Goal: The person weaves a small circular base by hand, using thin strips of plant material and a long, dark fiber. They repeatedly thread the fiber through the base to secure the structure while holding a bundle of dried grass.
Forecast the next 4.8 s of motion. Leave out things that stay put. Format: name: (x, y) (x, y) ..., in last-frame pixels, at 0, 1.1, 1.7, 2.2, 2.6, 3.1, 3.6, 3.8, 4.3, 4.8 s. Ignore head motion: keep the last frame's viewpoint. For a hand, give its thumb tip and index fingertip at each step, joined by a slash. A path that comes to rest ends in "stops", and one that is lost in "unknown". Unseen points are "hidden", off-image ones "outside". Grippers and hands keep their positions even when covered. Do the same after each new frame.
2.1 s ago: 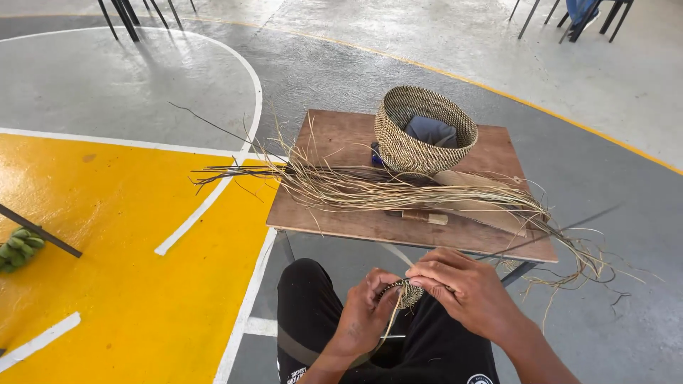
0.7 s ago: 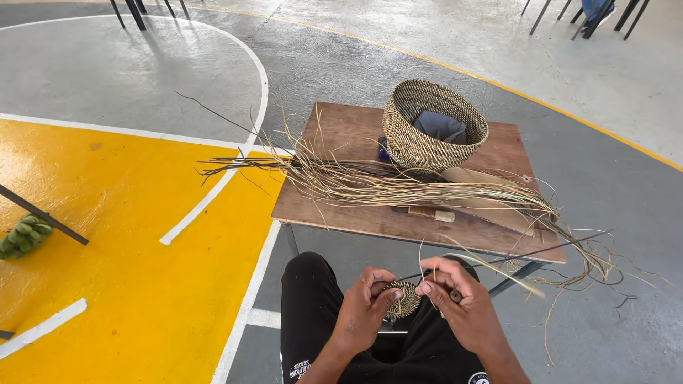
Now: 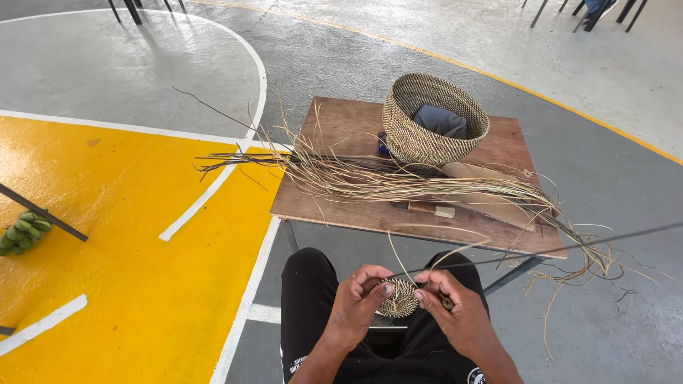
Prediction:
small round woven base: (398, 298) (394, 295) (403, 304) (397, 305) (399, 313) (390, 284) (387, 301) (387, 292) stops
blue-handled awl: (447, 303) hidden (437, 295) (438, 295) (433, 296) (427, 298) (426, 303) (406, 306) (408, 320) (408, 334)
long dark fiber: (534, 254) (492, 267) (525, 293) (508, 293) (502, 284) (473, 262) (529, 274) (503, 256) (461, 233) (459, 198)
pale weaving strip: (411, 227) (441, 351) hidden hidden hidden hidden hidden hidden hidden hidden
left hand: (390, 285)/(393, 277) (389, 281)/(388, 276) (398, 297)/(400, 286) (395, 294)/(399, 291) (396, 297)/(401, 294) (389, 282)/(389, 267) (383, 285)/(381, 272) (386, 287)/(381, 270) (390, 291)/(385, 282) (387, 288)/(386, 277)
right hand: (417, 296)/(415, 281) (454, 378)/(444, 380) (416, 295)/(413, 283) (412, 294)/(408, 285) (410, 300)/(407, 289) (407, 298)/(412, 287) (421, 318)/(415, 283) (405, 318)/(401, 295) (405, 302)/(396, 291) (403, 304)/(394, 290)

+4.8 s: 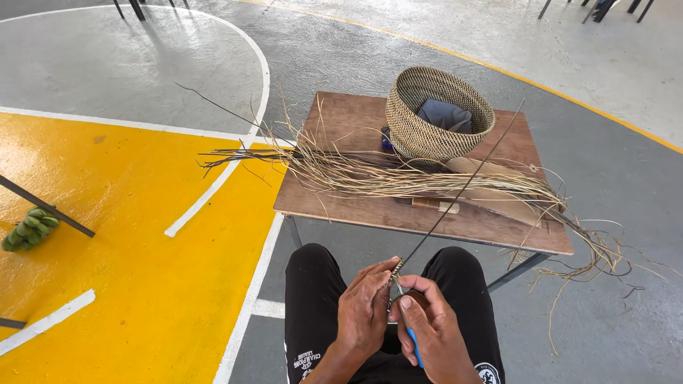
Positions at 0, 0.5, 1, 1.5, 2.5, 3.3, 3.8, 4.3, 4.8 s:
small round woven base: (393, 284) (365, 269) (375, 272) (383, 279) (400, 296) stops
blue-handled awl: (410, 329) (463, 333) hidden hidden (445, 296) (445, 295) (430, 304) stops
long dark fiber: (461, 192) (440, 197) (453, 215) (455, 228) (495, 234) stops
pale weaving strip: hidden hidden hidden (379, 328) (405, 196) (404, 191) (356, 223) (369, 210) (377, 204)
left hand: (389, 283)/(388, 272) (369, 271)/(370, 265) (378, 274)/(379, 267) (384, 281)/(383, 275) (398, 289)/(396, 289) stops
right hand: (405, 298)/(396, 285) (459, 306)/(450, 299) unknown

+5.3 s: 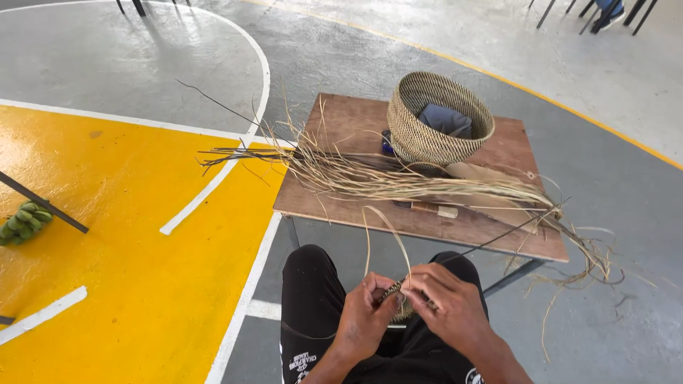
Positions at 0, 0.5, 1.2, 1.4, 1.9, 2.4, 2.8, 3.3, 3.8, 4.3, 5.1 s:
blue-handled awl: (432, 304) hidden hidden hidden hidden hidden (501, 224) (548, 326) (448, 297) (436, 299) hidden
long dark fiber: (493, 239) (541, 274) (425, 290) (496, 280) (525, 239) (461, 284) (481, 252) (501, 240) (515, 249) (499, 250) (516, 242)
pale weaving strip: (371, 208) (351, 329) (344, 334) (342, 338) (405, 268) (427, 241) (411, 232) (353, 232) (420, 228) (419, 223) (348, 323)
left hand: (398, 300)/(395, 295) (395, 302)/(392, 294) (394, 300)/(395, 293) (395, 300)/(397, 293) (395, 297)/(399, 288) (392, 301)/(400, 292) (390, 294)/(392, 281) (390, 292)/(394, 285) (396, 295)/(389, 265) (394, 298)/(389, 266) (392, 297)/(390, 279)
right hand: (404, 296)/(408, 288) (415, 289)/(408, 283) (417, 275)/(415, 273) (401, 289)/(402, 286) (417, 250)/(417, 244) (448, 176)/(459, 177) (518, 193)/(499, 182) (603, 326)/(579, 316) (418, 288)/(413, 279) (407, 289)/(406, 279) (411, 291)/(411, 281)

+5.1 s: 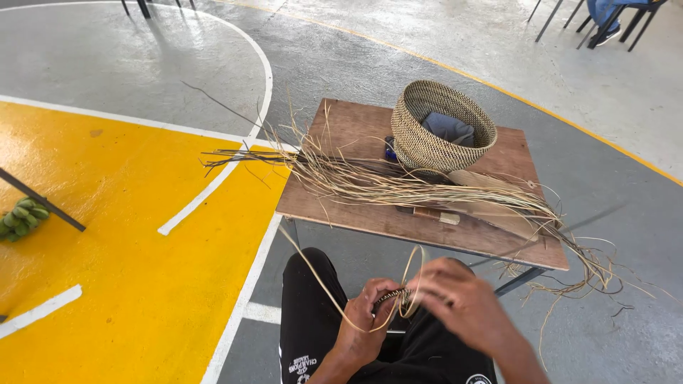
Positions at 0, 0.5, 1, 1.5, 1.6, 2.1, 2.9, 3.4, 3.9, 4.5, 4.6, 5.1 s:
long dark fiber: (523, 246) (440, 291) (546, 263) (543, 252) (548, 257) (541, 248) (548, 272) (567, 271) (551, 254) (519, 244) (496, 244) (510, 233)
pale weaving strip: (352, 323) (424, 260) (426, 257) (416, 267) (404, 260) (413, 250) (408, 292) (397, 275) (421, 266) (405, 251) (415, 237) (381, 237)
left hand: (396, 298)/(394, 280) (397, 302)/(397, 295) (401, 302)/(404, 295) (400, 301)/(402, 292) (399, 301)/(403, 293) (399, 303)/(402, 297) (402, 306)/(403, 298) (396, 305)/(399, 294) (397, 303)/(399, 296) (394, 301)/(396, 288) (395, 300)/(396, 289) (377, 290)/(390, 291)
right hand: (416, 292)/(415, 282) (438, 233)/(438, 233) (440, 227)/(444, 226) (432, 234)/(444, 244) (435, 223)/(448, 235) (442, 208)/(451, 214) (409, 268)/(411, 267) (415, 279)/(405, 268) (451, 238)/(452, 229) (404, 294)/(407, 285) (406, 294)/(408, 285) (415, 310)/(397, 291)

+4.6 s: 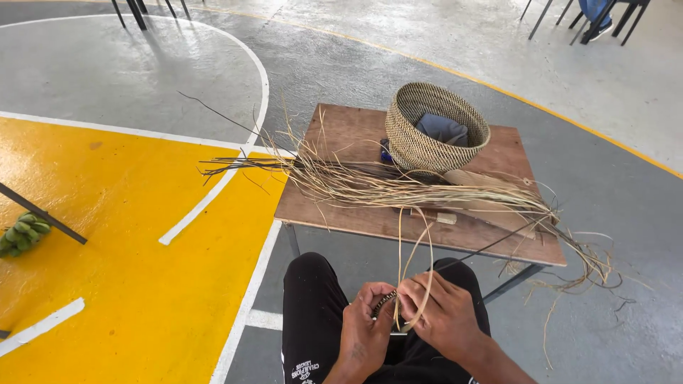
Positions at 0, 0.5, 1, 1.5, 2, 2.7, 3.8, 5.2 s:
small round woven base: (390, 302) (395, 306) (396, 314) (392, 315) (395, 315) (404, 314) (411, 309) (403, 311)
blue-handled awl: hidden hidden (455, 317) (426, 325) (445, 318) hidden (558, 186) (451, 304)
long dark fiber: (491, 245) (504, 235) (530, 253) (529, 247) (523, 238) (461, 283) (543, 259) (502, 238)
pale weaving strip: (411, 240) (379, 241) (365, 254) (359, 257) (390, 268) (422, 263) (404, 268) (400, 252)
left hand: (393, 303)/(394, 292) (375, 294)/(388, 294) (383, 298)/(385, 300) (383, 298)/(388, 299) (382, 306)/(384, 307) (391, 314)/(395, 303) (395, 311)/(399, 299) (391, 306)/(396, 297)
right hand: (403, 297)/(405, 288) (413, 312)/(395, 294) (421, 298)/(416, 285) (399, 309)/(393, 295) (415, 309)/(404, 296) (438, 224)/(445, 222) (574, 132)/(568, 139) (419, 293)/(416, 287)

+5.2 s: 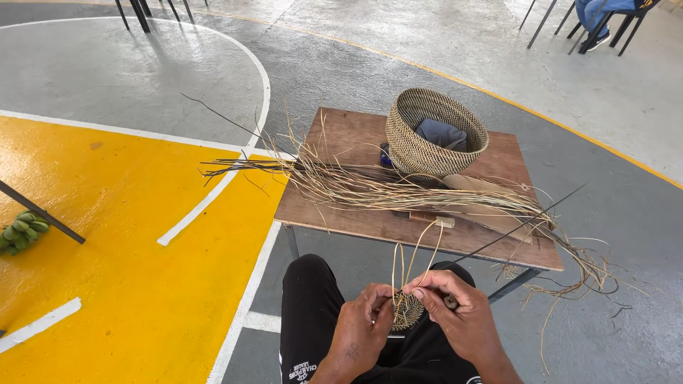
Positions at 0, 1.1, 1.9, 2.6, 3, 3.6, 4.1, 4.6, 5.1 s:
small round woven base: (403, 309) (413, 268) (407, 290) (407, 297) (410, 294) (421, 294) (419, 295) (418, 286) (412, 284)
long dark fiber: (502, 237) (567, 239) (552, 263) (554, 258) (559, 259) (516, 247) (506, 237) (530, 211) (532, 227)
pale weaving strip: (400, 251) (420, 218) (415, 236) (407, 253) (413, 247) (424, 272) (421, 249) (413, 239) (452, 268)
left hand: (391, 304)/(396, 295) (407, 253)/(408, 257) (403, 272)/(406, 275) (401, 296)/(403, 290) (404, 293)/(404, 288) (416, 301)/(417, 290) (413, 297)/(414, 284) (411, 292)/(414, 274) (411, 292)/(415, 275)
right hand: (419, 292)/(416, 285) (445, 257)/(442, 244) (437, 276)/(438, 267) (435, 287)/(432, 275) (434, 287)/(432, 275) (429, 273)/(427, 271) (431, 255)/(426, 246) (428, 242)/(446, 253) (426, 255)/(427, 248)

